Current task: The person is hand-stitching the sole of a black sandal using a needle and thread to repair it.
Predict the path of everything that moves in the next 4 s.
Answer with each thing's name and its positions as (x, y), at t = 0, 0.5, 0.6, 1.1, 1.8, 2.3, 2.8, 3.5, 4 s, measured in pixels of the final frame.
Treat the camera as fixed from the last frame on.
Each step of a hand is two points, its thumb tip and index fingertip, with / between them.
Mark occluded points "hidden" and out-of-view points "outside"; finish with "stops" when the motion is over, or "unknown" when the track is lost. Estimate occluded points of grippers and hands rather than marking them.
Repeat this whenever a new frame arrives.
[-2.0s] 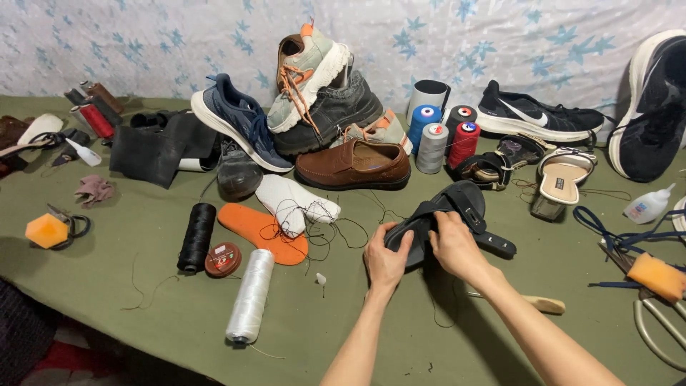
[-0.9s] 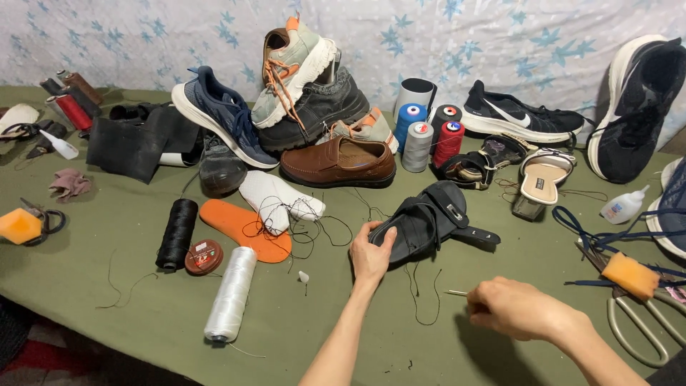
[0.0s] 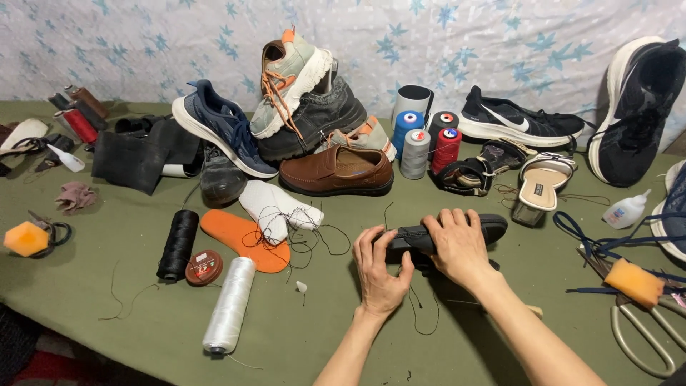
black stitching thread: (421, 300) (418, 290) (418, 290) (416, 289) (401, 245) (401, 236) (411, 282) stops
left hand: (408, 252)/(395, 232) (400, 232)/(403, 225) (401, 230)/(405, 225) (399, 226)/(393, 228) (356, 169)/(355, 167) (311, 112)/(325, 105) (253, 128)/(257, 84) (405, 226)/(401, 230) (386, 206)/(387, 202)
right hand: (434, 255)/(429, 226) (432, 253)/(427, 223) (432, 252)/(427, 222) (429, 251)/(429, 221) (427, 250)/(429, 221) (431, 247)/(427, 221) (428, 248)/(425, 222) stops

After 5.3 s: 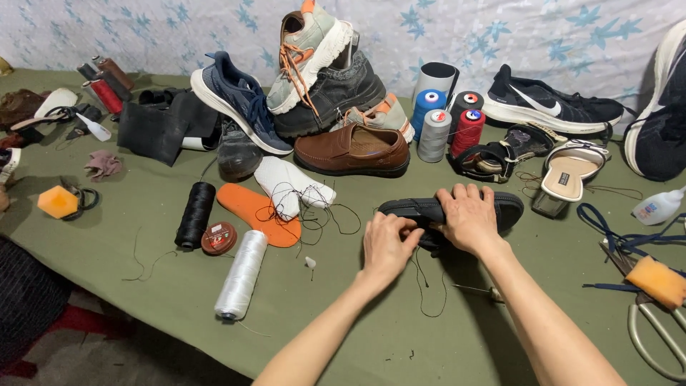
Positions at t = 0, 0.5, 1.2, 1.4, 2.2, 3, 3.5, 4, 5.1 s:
black sandal: (450, 214) (456, 211) (464, 218) (464, 219) (464, 214) (467, 210) stops
black stitching thread: (429, 277) (432, 278) (437, 280) (436, 281) (429, 267) (383, 228) (372, 226) (370, 226) (428, 242)
left hand: (420, 233)/(414, 228) (429, 220)/(426, 225) (444, 231)/(450, 227) (438, 236)/(440, 228) (409, 262)/(424, 257) (302, 233)/(312, 235) (288, 238)/(298, 237) (283, 245)/(290, 243) (400, 250)/(408, 251)
right hand: (439, 227)/(444, 201) (444, 209)/(445, 192) (462, 211)/(455, 198) (463, 210)/(457, 199) (464, 204)/(460, 193) (468, 202)/(464, 190) (471, 198)/(467, 187) (471, 195)/(469, 186) (466, 198)/(465, 186)

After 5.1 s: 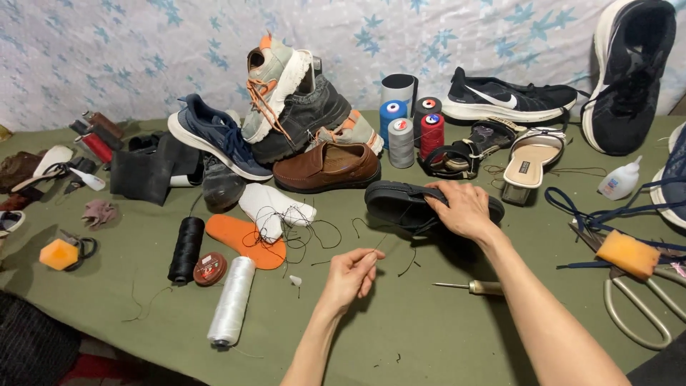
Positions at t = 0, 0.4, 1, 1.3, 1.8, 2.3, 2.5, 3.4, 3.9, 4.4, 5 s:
black sandal: (433, 208) (430, 208) (429, 216) (425, 227) (422, 227) (423, 222) (425, 221) (421, 214) (419, 217) (418, 216) (434, 242)
black stitching thread: (381, 244) (350, 247) (350, 247) (350, 247) (369, 233) (377, 219) (376, 216) (321, 236) stops
left hand: (373, 256)/(381, 255) (364, 250)/(361, 234) (416, 235)/(416, 232) (378, 217)/(386, 199) (382, 219)/(384, 217) (392, 212)/(390, 210) (388, 206)/(387, 203) (389, 227)/(382, 205) (385, 221)/(385, 210) (383, 225)/(379, 216) (405, 251)/(402, 247)
right hand: (428, 198)/(428, 186) (425, 197)/(424, 186) (422, 217)/(420, 199) (415, 231)/(413, 210) (413, 238)/(409, 214) (421, 227)/(410, 206) (424, 222)/(415, 203) (408, 213)/(405, 196) (404, 221)/(400, 200) (409, 222)/(407, 203) (435, 258)/(437, 251)

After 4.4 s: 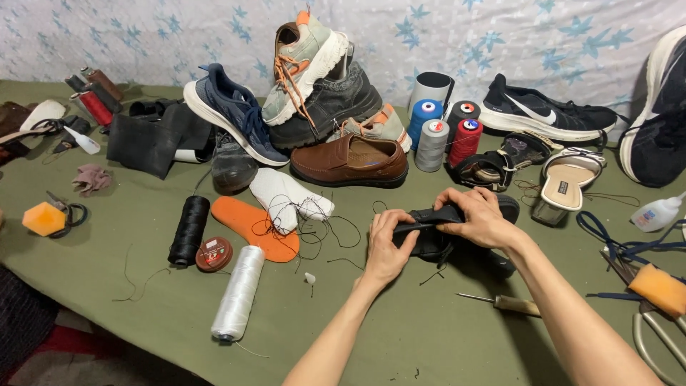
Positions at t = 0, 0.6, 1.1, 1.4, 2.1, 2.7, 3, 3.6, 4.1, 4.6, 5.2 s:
black sandal: (452, 226) (470, 256) (470, 257) (465, 251) (465, 247) (465, 247) (465, 246) (466, 246) (467, 247) (466, 246) (466, 253)
left hand: (415, 231)/(413, 222) (438, 263)/(437, 258) (434, 261)/(445, 259) (433, 260)/(441, 251) stops
right hand: (439, 231)/(439, 210) (465, 273)/(470, 266) (457, 282)/(466, 264) (463, 248)/(460, 245) (461, 243)/(464, 245) (453, 248)/(458, 248) (457, 248)/(464, 249) (453, 251)/(459, 249) (460, 245)/(464, 246) (448, 249)/(459, 249) (476, 232)/(473, 229)

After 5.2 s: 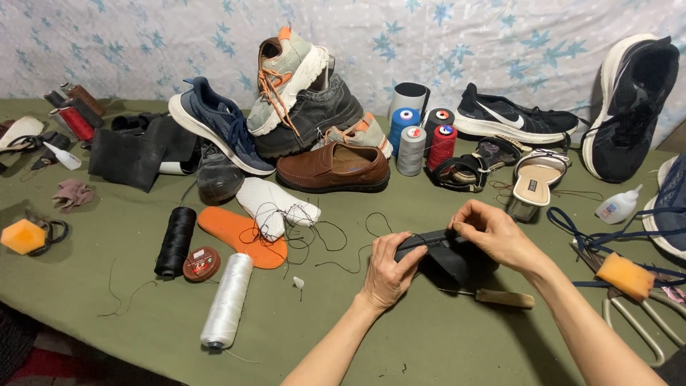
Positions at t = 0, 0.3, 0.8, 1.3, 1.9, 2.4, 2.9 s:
wooden-handled awl: (489, 296) (489, 296) (489, 296) (489, 296) (488, 295) (488, 301) (478, 261)
left hand: (418, 257)/(425, 248) (418, 256)/(425, 248) (416, 254)/(422, 245) (415, 250)/(420, 240) (404, 238)/(405, 232) (405, 247)/(405, 240) (418, 255)/(418, 249)
right hand: (454, 228)/(452, 226) (450, 237)/(442, 222) (439, 237)/(435, 234) (437, 226)/(431, 223) (481, 305)/(488, 283) (492, 305)/(500, 301) (477, 269)/(483, 256)

